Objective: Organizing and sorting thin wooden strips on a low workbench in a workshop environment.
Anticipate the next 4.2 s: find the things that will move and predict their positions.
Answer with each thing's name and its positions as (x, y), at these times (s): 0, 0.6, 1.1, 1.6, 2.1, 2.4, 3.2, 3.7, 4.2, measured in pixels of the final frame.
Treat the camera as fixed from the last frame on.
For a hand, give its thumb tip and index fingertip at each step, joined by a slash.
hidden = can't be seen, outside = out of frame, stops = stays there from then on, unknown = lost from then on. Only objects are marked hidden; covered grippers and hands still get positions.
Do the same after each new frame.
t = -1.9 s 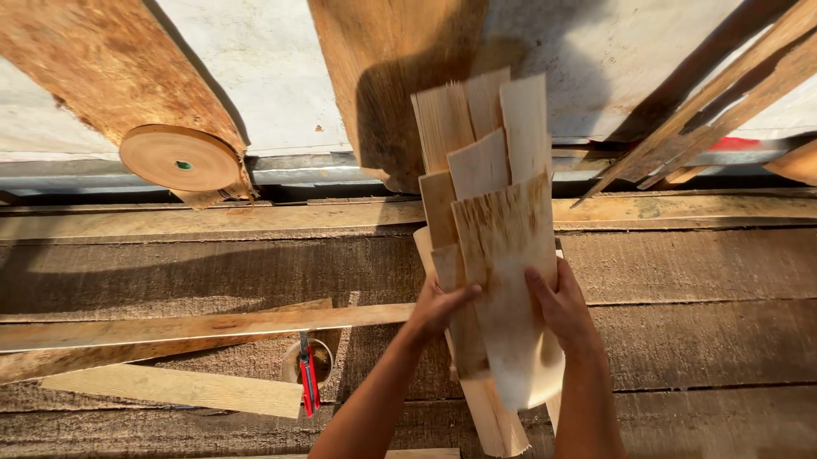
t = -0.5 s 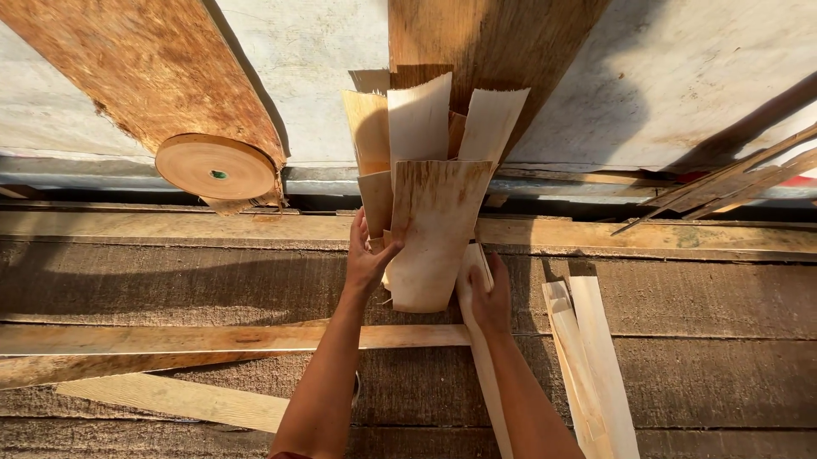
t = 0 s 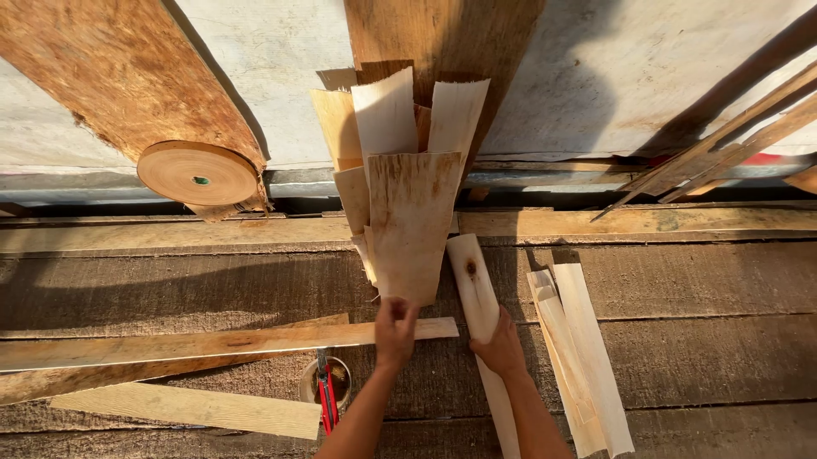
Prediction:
wide veneer sheet with dark knot: (488, 338) (521, 276) (515, 200) (500, 195) (507, 186) (498, 198) stops
long thin wooden strip: (204, 344) (204, 344) (204, 344) (204, 344) (204, 344) (179, 351) (181, 346) (192, 342) (229, 429)
left hand: (417, 304)/(409, 307) (504, 312)/(495, 313) (486, 242)/(480, 238) (486, 246)/(473, 233) (464, 287)/(453, 267) (401, 345)/(398, 334) (300, 353)/(286, 329) (294, 366)/(290, 316) (311, 449)/(321, 406)
right hand: (470, 343)/(504, 302) (551, 273)/(539, 258) (523, 218)/(542, 206) (515, 206)/(539, 192) (506, 269)/(526, 253) (430, 328)/(434, 316) (365, 331)/(371, 322) (406, 343)/(423, 350) (364, 412)/(367, 414)

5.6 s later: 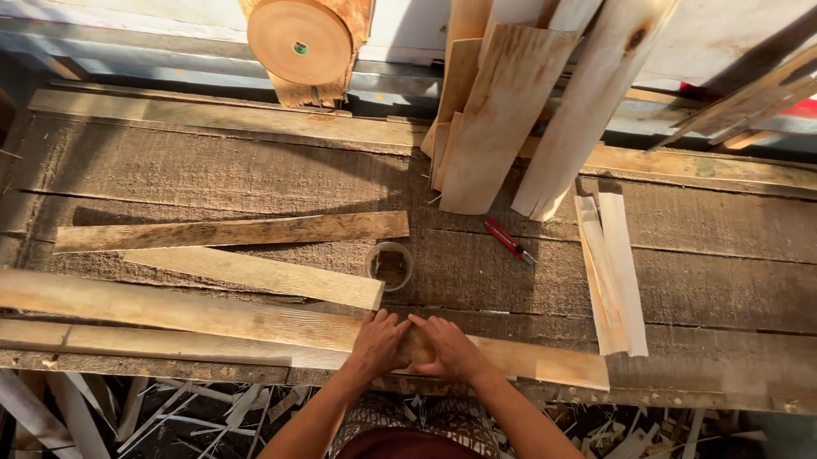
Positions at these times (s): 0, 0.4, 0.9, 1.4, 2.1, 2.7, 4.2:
long thin wooden strip: (300, 326) (348, 330) (474, 356) (537, 364) (538, 365) (595, 369) (626, 373)
left hand: (409, 365)/(406, 320) (437, 377)/(435, 324) (536, 378)/(530, 336) (495, 348)/(484, 345) (500, 350)/(490, 350) (517, 350)/(504, 342) (551, 361)/(545, 357)
right hand: (413, 371)/(411, 316) (466, 373)/(465, 332) (549, 378)/(545, 342) (597, 384)/(598, 351) (557, 356)/(560, 355) (579, 357)/(578, 357) (582, 363)/(582, 360)

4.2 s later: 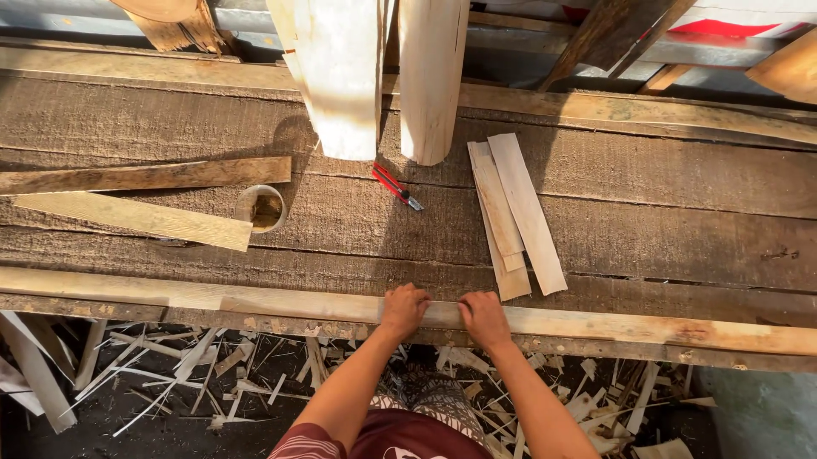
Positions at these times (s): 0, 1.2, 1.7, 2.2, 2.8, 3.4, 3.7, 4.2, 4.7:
long thin wooden strip: (523, 321) (527, 321) (529, 321) (527, 318) (520, 320) (476, 331) stops
red utility knife: (397, 187) (397, 187) (397, 187) (397, 187) (397, 187) (397, 187) (378, 184) (365, 230) (324, 245)
left hand: (430, 304)/(428, 301) (436, 308)/(444, 292) (435, 309)/(439, 295) (431, 311)/(440, 293) (427, 310)/(434, 298) (405, 289)/(403, 281) (352, 253)/(354, 246) (301, 240)/(305, 235) (297, 259)/(300, 253)
right hand: (458, 306)/(461, 303) (474, 299)/(477, 299) (477, 304)/(479, 298) (477, 308)/(479, 300) (475, 309)/(481, 303) (447, 285)/(458, 281) (396, 212)/(404, 192) (380, 250)/(395, 237) (331, 262)/(343, 259)

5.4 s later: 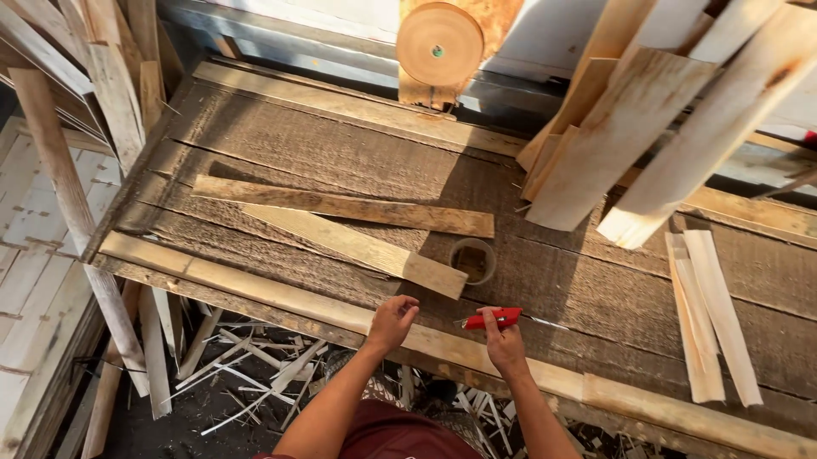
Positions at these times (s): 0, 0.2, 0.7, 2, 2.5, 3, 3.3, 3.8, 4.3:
red utility knife: (493, 319) (460, 299) (347, 256) (346, 224) (240, 204) (218, 192) (264, 175) (301, 125) (311, 120)
pale yellowish wooden strip: (355, 246) (355, 246) (349, 258) (325, 219) (228, 210) (180, 194) (176, 186) (221, 162) (227, 162)
left hand: (418, 309)/(417, 304) (378, 284)/(377, 281) (307, 257)/(302, 255) (313, 216)/(323, 218) (216, 203)/(223, 199) (172, 190)/(174, 181) (200, 169)/(192, 152) (261, 129)/(254, 112) (271, 124)/(264, 105)
right hand: (490, 310)/(479, 313) (458, 286)/(450, 301) (351, 279)/(363, 249) (336, 234)/(339, 238) (238, 214)/(242, 213) (220, 200)/(224, 201) (268, 181)/(270, 182) (309, 133)/(317, 120) (321, 134)/(330, 117)

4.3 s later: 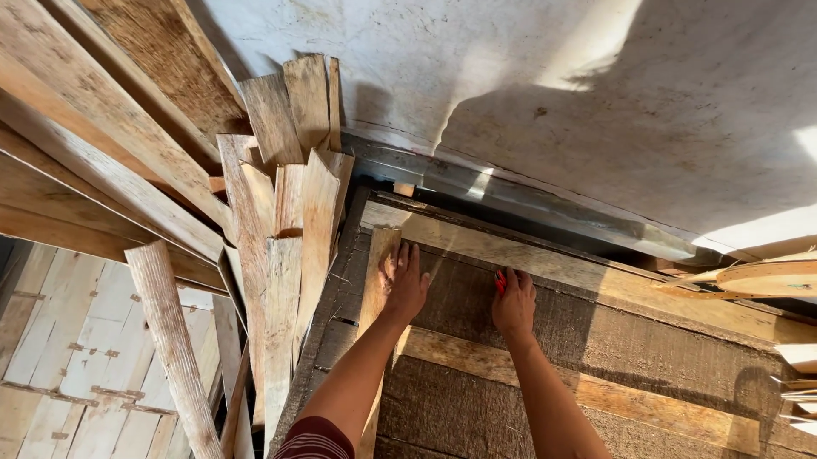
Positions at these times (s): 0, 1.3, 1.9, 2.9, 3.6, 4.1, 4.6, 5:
red utility knife: (500, 283) (498, 284) (450, 360) (425, 385) (423, 276) (420, 269) stops
pale yellowish wooden strip: (371, 334) (376, 333) (370, 376) (348, 360) (347, 351) (349, 338) (351, 332) (349, 328)
left hand: (427, 274)/(414, 246) (431, 270)/(424, 241) (395, 368)/(369, 332) (370, 369)/(353, 335) (380, 316)/(366, 288) (381, 305)/(368, 281) (379, 299)/(368, 276) (375, 304)/(375, 274)
right hand: (499, 291)/(511, 267) (499, 292)/(510, 264) (453, 362)/(461, 328) (432, 396)/(429, 359) (428, 283)/(428, 249) (432, 276)/(429, 242) stops

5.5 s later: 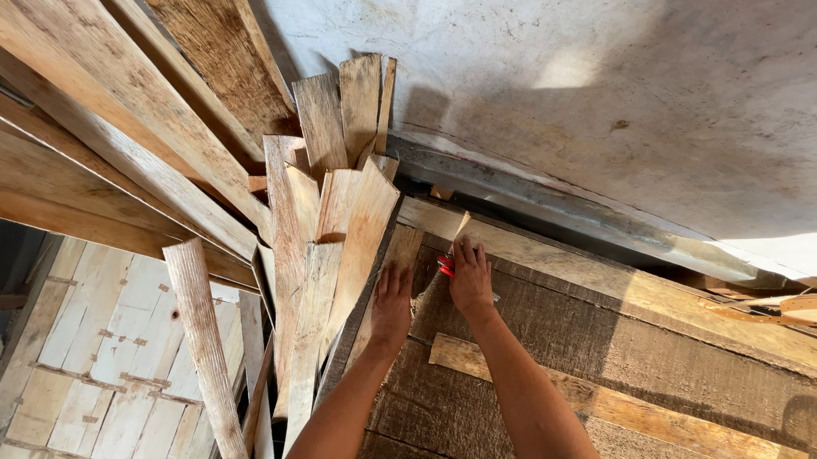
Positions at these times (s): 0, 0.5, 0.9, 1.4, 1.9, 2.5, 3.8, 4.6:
red utility knife: (446, 265) (443, 266) (443, 264) (441, 275) (435, 392) (404, 443) (384, 406) (383, 404)
pale yellowish wooden strip: (374, 321) (372, 321) (369, 325) (366, 330) (355, 380) (365, 368) (369, 362) (369, 358)
left hand: (395, 299)/(406, 265) (396, 301)/(402, 279) (384, 337)/(377, 313) (381, 337)/(375, 311) (353, 367)/(354, 346) outside/(301, 429) outside/(303, 430) outside/(304, 427)
right hand: (458, 271)/(457, 239) (455, 275)/(454, 240) (450, 268)/(450, 239) (446, 280)/(444, 248) (420, 387)/(418, 390) (396, 435)/(398, 441) (363, 408)/(365, 417) (365, 406)/(366, 416)

